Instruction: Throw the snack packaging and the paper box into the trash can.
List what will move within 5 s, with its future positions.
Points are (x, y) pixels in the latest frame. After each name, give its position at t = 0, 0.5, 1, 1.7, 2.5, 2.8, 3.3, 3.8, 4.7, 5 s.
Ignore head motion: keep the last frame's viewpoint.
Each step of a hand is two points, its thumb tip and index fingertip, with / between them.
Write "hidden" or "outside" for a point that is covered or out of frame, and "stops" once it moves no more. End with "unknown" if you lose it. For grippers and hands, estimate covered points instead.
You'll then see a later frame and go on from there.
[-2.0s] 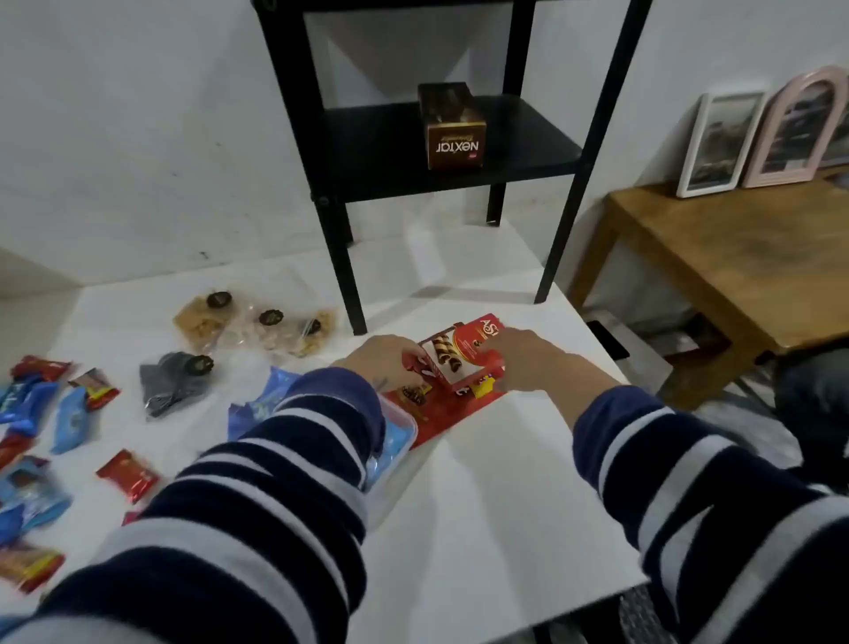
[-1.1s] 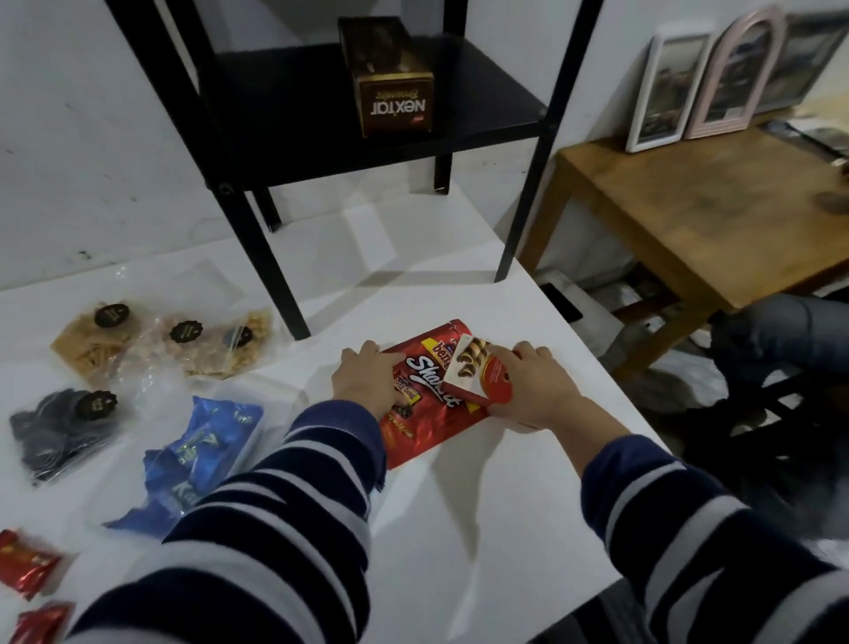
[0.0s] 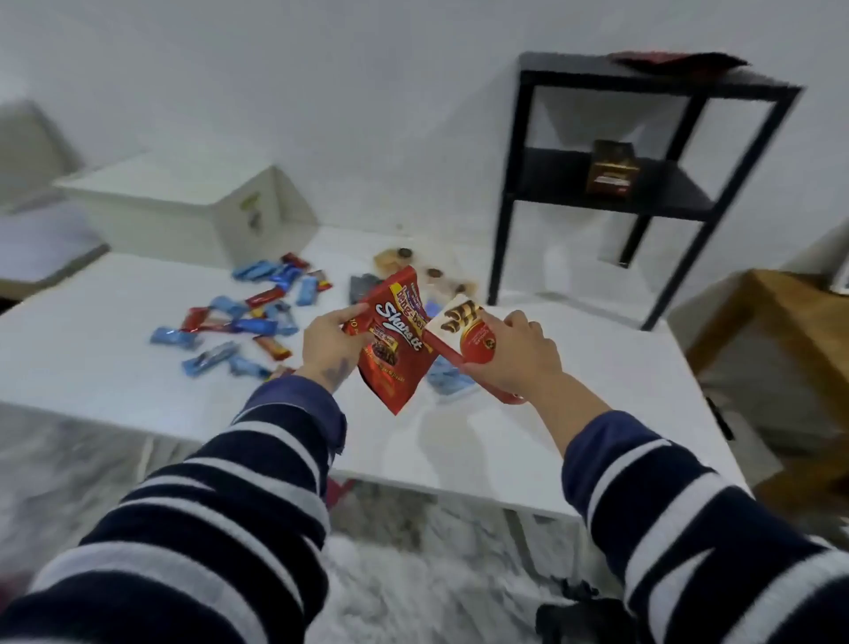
red Share It snack pouch: (393, 339) outside outside outside outside hidden hidden hidden hidden hidden
red and white wafer box: (474, 345) (101, 401) outside outside hidden hidden hidden hidden hidden hidden
left hand: (375, 334)/(366, 305) outside outside outside outside outside outside (220, 381)/(252, 362) (630, 78)/(656, 61) (697, 48)/(721, 33)
right hand: (453, 360)/(481, 311) (71, 434)/(105, 353) outside outside outside outside outside/(7, 334) (239, 415)/(294, 396) (582, 226)/(614, 210) (594, 180)/(633, 153)

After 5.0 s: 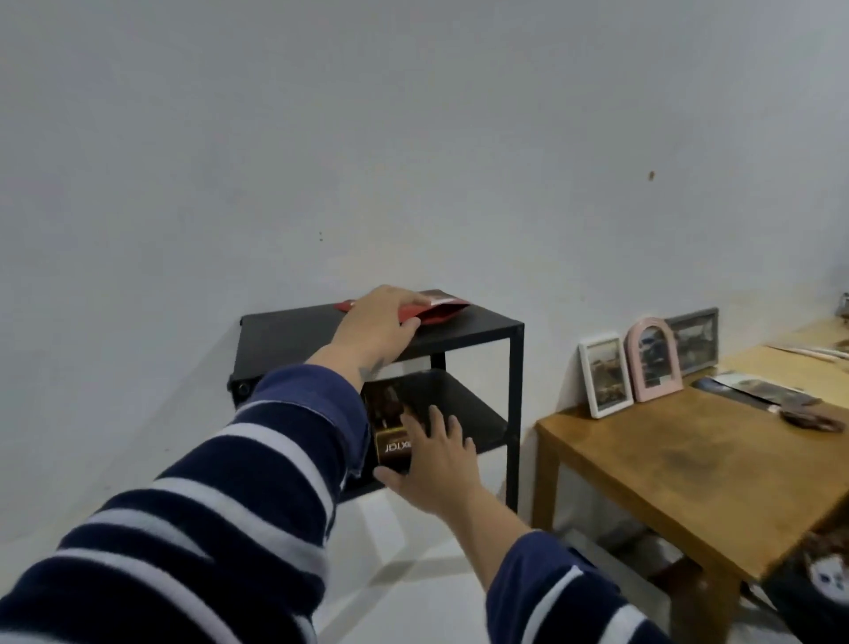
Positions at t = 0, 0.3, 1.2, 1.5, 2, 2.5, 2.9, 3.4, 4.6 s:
red Share It snack pouch: (414, 309) (410, 307) outside hidden hidden hidden hidden hidden hidden
brown Nextar box: (390, 428) (393, 411) outside hidden hidden hidden hidden hidden hidden
right hand: (377, 467)/(405, 411) (369, 443)/(383, 405) outside unknown

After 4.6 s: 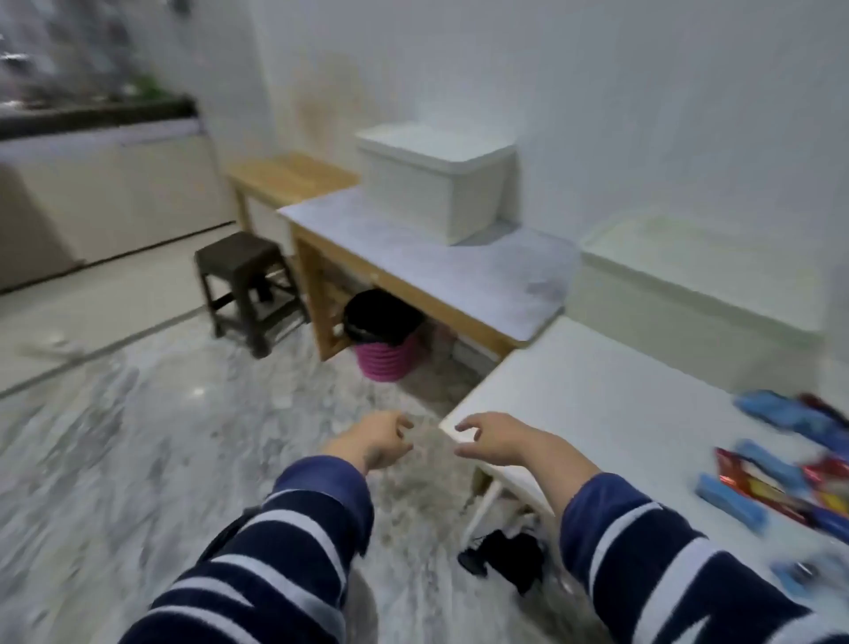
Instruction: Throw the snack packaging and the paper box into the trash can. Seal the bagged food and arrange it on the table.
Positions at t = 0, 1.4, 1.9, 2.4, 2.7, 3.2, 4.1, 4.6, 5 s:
left hand: (412, 438)/(412, 421) outside outside outside outside outside outside outside outside
right hand: (452, 451)/(456, 428) outside outside outside outside outside outside outside outside

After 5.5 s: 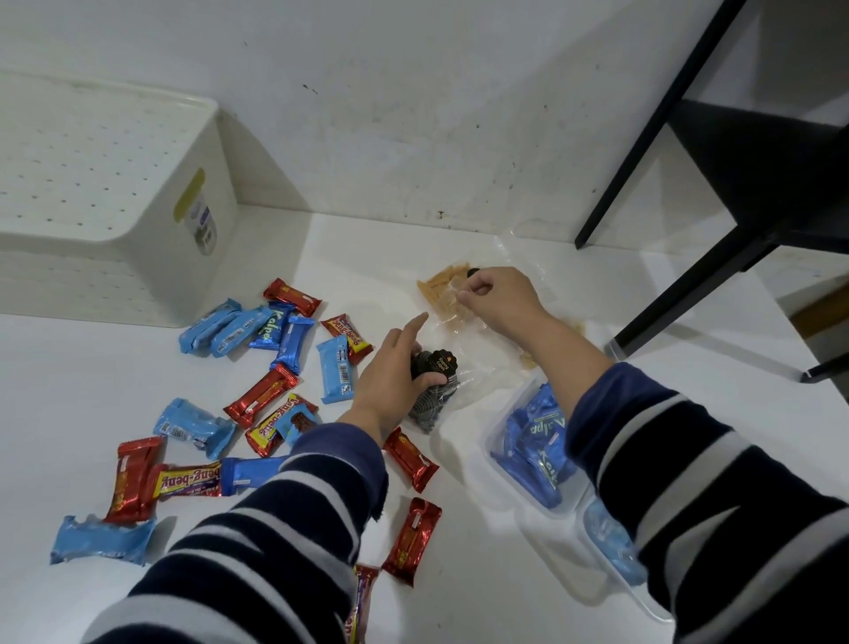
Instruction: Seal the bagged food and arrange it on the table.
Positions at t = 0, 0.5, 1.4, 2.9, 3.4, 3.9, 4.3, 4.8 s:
clear bag of dark cookies: (434, 380) (433, 378) (434, 373) (421, 364) (371, 244) (326, 208) stops
clear bag of orange crackers: (448, 289) (448, 289) (448, 289) (448, 289) (448, 289) (448, 289) (448, 289) (468, 291)
left hand: (447, 371)/(424, 309) (446, 371)/(423, 309) (442, 292)/(447, 313) (423, 353)/(401, 312) (336, 300)/(314, 268) (342, 307)/(315, 268) (349, 300)/(315, 263) (479, 312)/(457, 261)
right hand: (456, 293)/(458, 298) (453, 287)/(454, 290) (474, 324)/(466, 308) (442, 359)/(432, 322) (399, 239)/(374, 202) (348, 208)/(339, 170) (363, 228)/(358, 206) (524, 274)/(510, 257)

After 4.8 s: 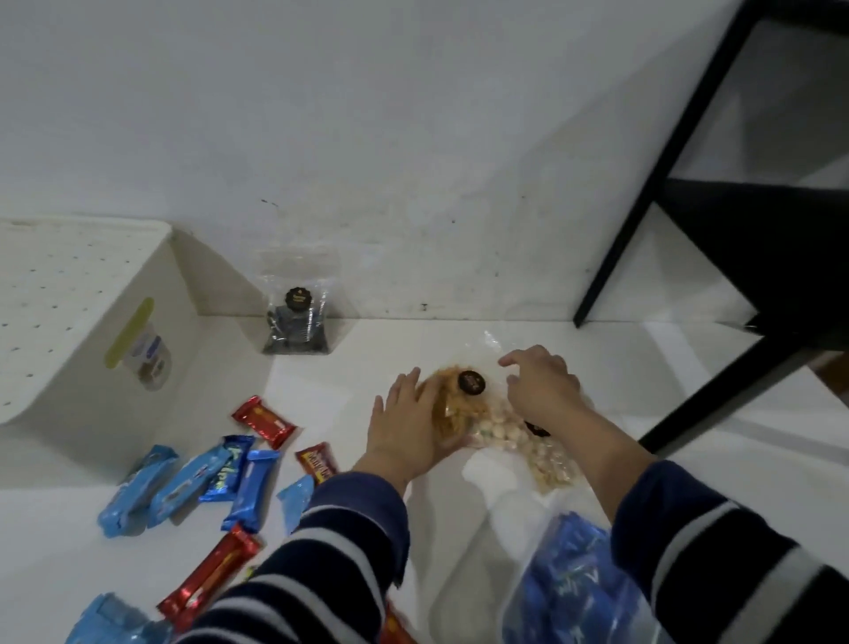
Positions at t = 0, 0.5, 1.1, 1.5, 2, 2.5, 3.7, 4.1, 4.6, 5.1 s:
clear bag of orange crackers: (458, 401) (451, 415) (437, 495) (435, 496) (434, 494) (433, 494) (435, 495) (435, 494) (434, 512) (433, 516)
left hand: (472, 431)/(442, 367) (454, 454)/(430, 383) (448, 548)/(408, 450) (444, 555)/(410, 450) (448, 552)/(408, 449) (446, 549)/(405, 448) (449, 547)/(405, 447) (450, 547)/(404, 448) (448, 406)/(449, 430) (446, 421)/(447, 434)
right hand: (519, 379)/(501, 357) (530, 385)/(534, 388) (501, 429)/(503, 431) (496, 425)/(504, 428) (485, 416)/(485, 432) (474, 405)/(481, 413) (497, 427)/(481, 421) (521, 439)/(505, 425) (497, 437)/(472, 433) (485, 420)/(474, 430)

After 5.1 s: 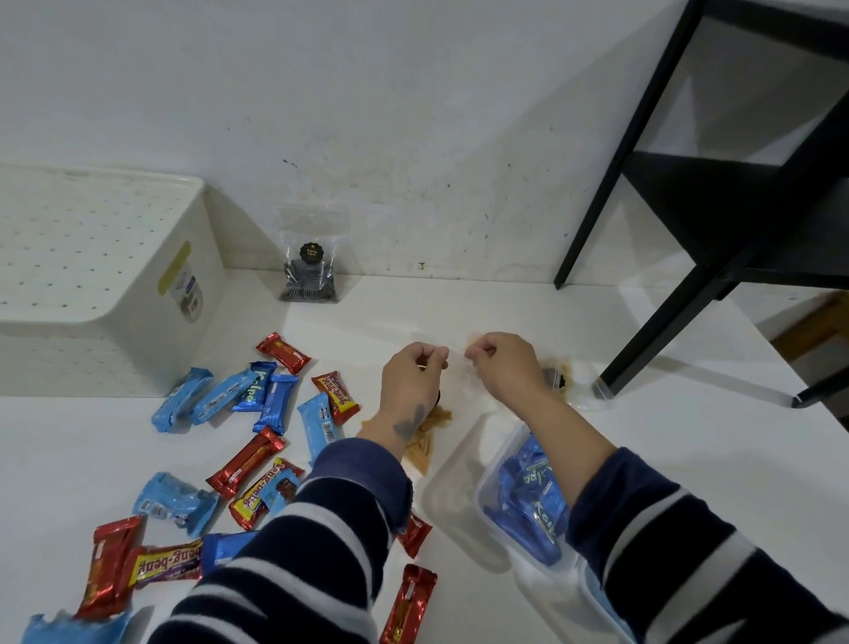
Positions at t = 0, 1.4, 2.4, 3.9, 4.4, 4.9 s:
clear bag of orange crackers: (430, 414) (367, 275) stops
clear bag of pastel round snacks: hidden hidden (495, 358) (450, 374) stops
left hand: (442, 345)/(443, 357) (375, 398)/(349, 344) (443, 389)/(438, 339) (460, 404)/(424, 348) stops
right hand: (474, 347)/(465, 356) (384, 271)/(379, 231) (524, 361)/(509, 347) (514, 341)/(496, 334) (489, 326)/(488, 334) (505, 333)/(490, 331)

